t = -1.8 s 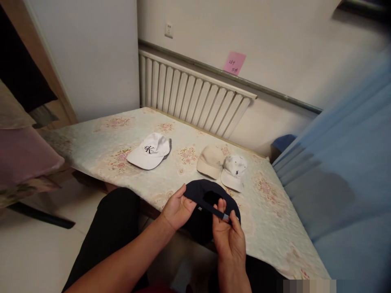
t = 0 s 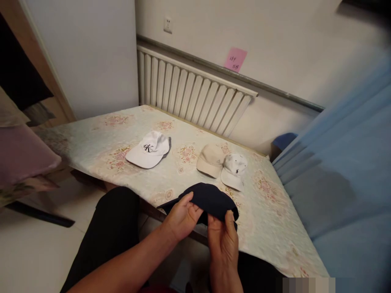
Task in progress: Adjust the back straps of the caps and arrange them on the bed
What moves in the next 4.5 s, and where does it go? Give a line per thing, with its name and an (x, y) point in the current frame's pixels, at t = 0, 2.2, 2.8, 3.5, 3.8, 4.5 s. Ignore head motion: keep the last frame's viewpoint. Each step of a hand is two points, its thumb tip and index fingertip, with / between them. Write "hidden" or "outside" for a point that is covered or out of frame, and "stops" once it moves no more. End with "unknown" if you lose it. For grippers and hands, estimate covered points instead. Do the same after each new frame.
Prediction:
navy baseball cap: (205, 204) (200, 202) (209, 204) (215, 205) (209, 214) (207, 217)
right hand: (229, 208)/(228, 197) (209, 210)/(211, 208) (218, 209)/(223, 202) (234, 211)/(229, 203) (230, 210)/(225, 204) (228, 215)/(220, 209)

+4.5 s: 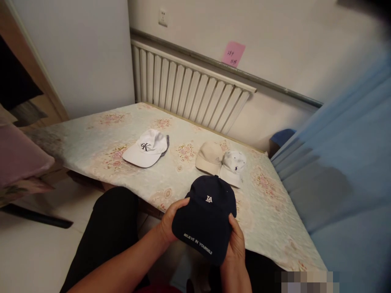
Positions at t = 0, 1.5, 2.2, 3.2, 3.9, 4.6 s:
navy baseball cap: (206, 216) (206, 220) (202, 223) (199, 218) (198, 222) (193, 221)
left hand: (191, 201)/(198, 204) (192, 206)/(201, 210) (188, 196)/(200, 201) (190, 198)/(198, 193) (195, 209)/(204, 203) (189, 199)/(196, 192)
right hand: (227, 213)/(219, 207) (227, 213)/(221, 206) (225, 212)/(220, 207) (222, 213)/(220, 210) (227, 204)/(223, 197) (225, 212)/(225, 207)

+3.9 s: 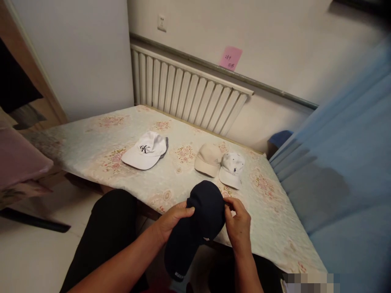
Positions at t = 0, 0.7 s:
left hand: (195, 211)/(204, 205) (189, 201)/(196, 194)
right hand: (227, 205)/(223, 199) (224, 214)/(225, 209)

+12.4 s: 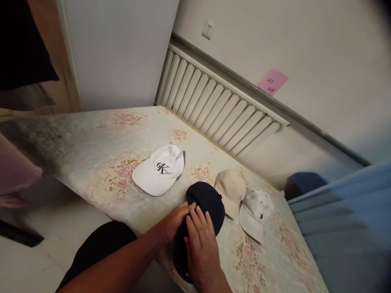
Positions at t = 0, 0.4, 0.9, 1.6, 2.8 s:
left hand: (196, 205)/(197, 210) (197, 205)/(204, 203) (197, 207)/(204, 205) (197, 207)/(204, 205) (191, 197)/(207, 208)
right hand: (192, 236)/(187, 218) (206, 222)/(210, 204) (204, 217)/(209, 199) (207, 217)/(215, 198) (201, 219)/(209, 199)

